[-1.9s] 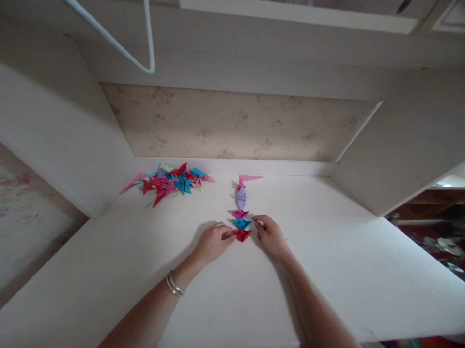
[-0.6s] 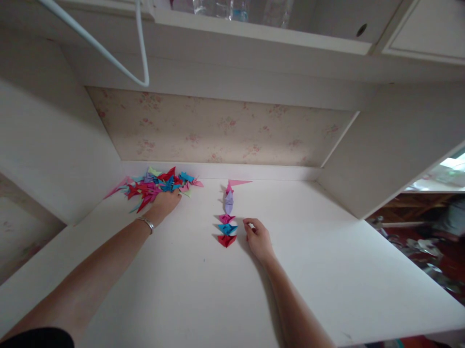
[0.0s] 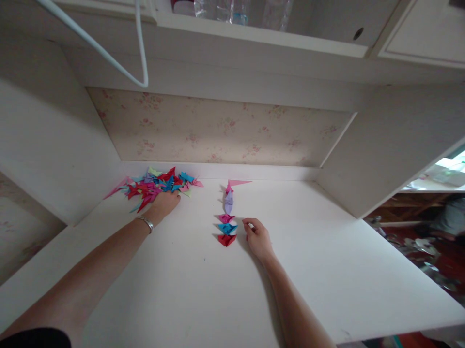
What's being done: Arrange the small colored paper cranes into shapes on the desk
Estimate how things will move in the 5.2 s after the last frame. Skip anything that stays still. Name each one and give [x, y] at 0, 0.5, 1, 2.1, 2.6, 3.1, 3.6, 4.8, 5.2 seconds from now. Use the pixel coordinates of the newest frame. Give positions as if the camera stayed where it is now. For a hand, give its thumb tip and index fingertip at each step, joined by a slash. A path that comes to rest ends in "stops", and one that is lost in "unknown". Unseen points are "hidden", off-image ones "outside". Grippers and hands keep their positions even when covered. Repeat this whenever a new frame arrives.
blue paper crane: hidden hidden [215, 208] [243, 220] stops
left hand: [173, 200]/[178, 200] [175, 198]/[179, 197] [207, 208]/[210, 203] [237, 214]/[236, 217] [227, 211]/[227, 216] [187, 234]/[174, 246] [186, 237]/[171, 246] [187, 237]/[178, 247] [188, 236]/[178, 248]
right hand: [246, 224]/[242, 223] [246, 225]/[242, 223] [250, 222]/[247, 220] [265, 217]/[264, 216] [264, 217]/[263, 215] [261, 220]/[262, 218] [192, 209]/[188, 207] [151, 200]/[151, 201] [149, 199]/[152, 199]

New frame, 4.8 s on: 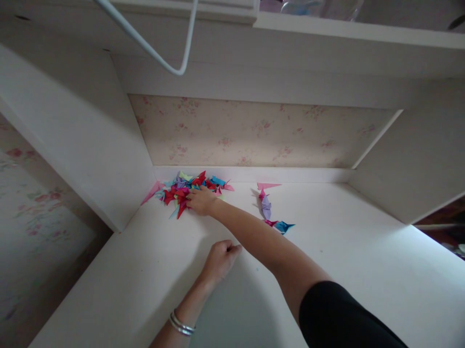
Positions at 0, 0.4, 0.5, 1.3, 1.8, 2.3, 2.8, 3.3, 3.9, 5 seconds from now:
bright pink paper crane: hidden hidden [197, 211] [230, 227] [238, 233] [238, 232] [238, 232] [240, 233] [287, 195] [273, 197]
left hand: [240, 246]/[232, 257] [240, 245]/[232, 257] [241, 245]/[231, 258] [238, 238]/[235, 236] [238, 240]/[237, 240] [239, 241]/[236, 246] [237, 239]/[235, 248] [241, 240]/[239, 246] [246, 241]/[243, 243] [244, 240]/[243, 245]
right hand: [193, 206]/[190, 206] [193, 205]/[193, 205] [192, 205]/[193, 204] [230, 220]/[232, 221] [245, 230]/[243, 225] [248, 232]/[243, 235] [250, 231]/[247, 237] [249, 233]/[245, 237] [294, 195]/[289, 197] [279, 197]/[275, 196]

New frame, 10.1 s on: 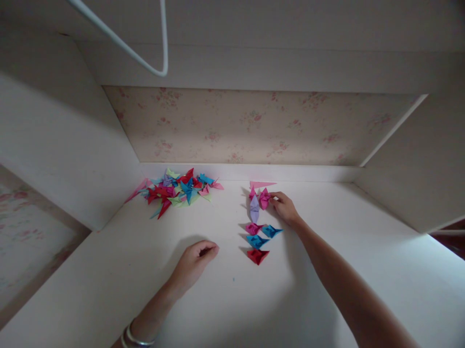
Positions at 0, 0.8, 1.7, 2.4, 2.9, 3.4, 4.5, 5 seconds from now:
left hand: [218, 248]/[220, 252] [218, 247]/[220, 253] [219, 248]/[220, 253] [218, 248]/[220, 252] [218, 248]/[220, 252] [217, 250]/[221, 252] [198, 193]/[197, 193] [203, 193]/[201, 195]
right hand: [272, 199]/[267, 196] [267, 199]/[265, 199] [269, 200]/[265, 199] [270, 199]/[266, 194] [268, 197]/[267, 192] [279, 183]/[278, 183] [189, 339]/[185, 344] [193, 339]/[186, 339]

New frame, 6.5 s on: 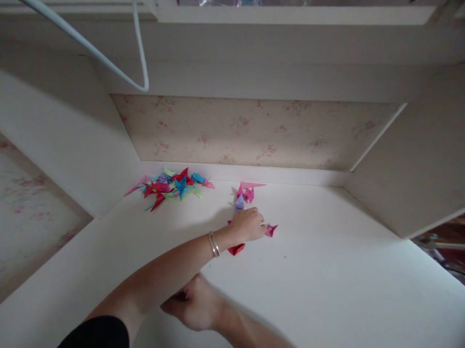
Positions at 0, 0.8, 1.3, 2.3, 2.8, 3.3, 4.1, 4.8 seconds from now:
light green paper crane: [171, 194] [171, 194] [171, 194] [171, 194] hidden hidden [258, 212] [284, 231]
left hand: [267, 225]/[263, 224] [185, 231]/[175, 237] [183, 234]/[176, 240] unknown
right hand: [166, 307]/[170, 312] [156, 298]/[156, 305] [151, 305]/[149, 313] [137, 219]/[136, 223] [165, 200]/[168, 199] [166, 196]/[168, 196] [265, 212]/[260, 211] [293, 231]/[288, 231]

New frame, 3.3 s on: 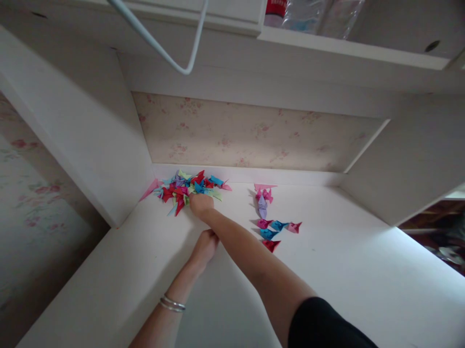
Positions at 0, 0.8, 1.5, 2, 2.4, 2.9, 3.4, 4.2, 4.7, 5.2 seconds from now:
light green paper crane: hidden [293, 212] [309, 228] stops
left hand: [223, 234]/[224, 241] [230, 232]/[219, 242] [228, 232]/[217, 243] [227, 232]/[216, 244] [226, 232]/[216, 245] [227, 232]/[217, 244] [227, 231]/[217, 244] [212, 193]/[209, 194] [214, 186]/[210, 187] [221, 187]/[211, 186]
right hand: [194, 201]/[193, 200] [304, 211]/[295, 211] [319, 227]/[312, 227] [316, 228]/[309, 224] [322, 234]/[316, 231] [315, 240]/[308, 237] [311, 238]/[303, 232] [315, 247]/[307, 245] stops

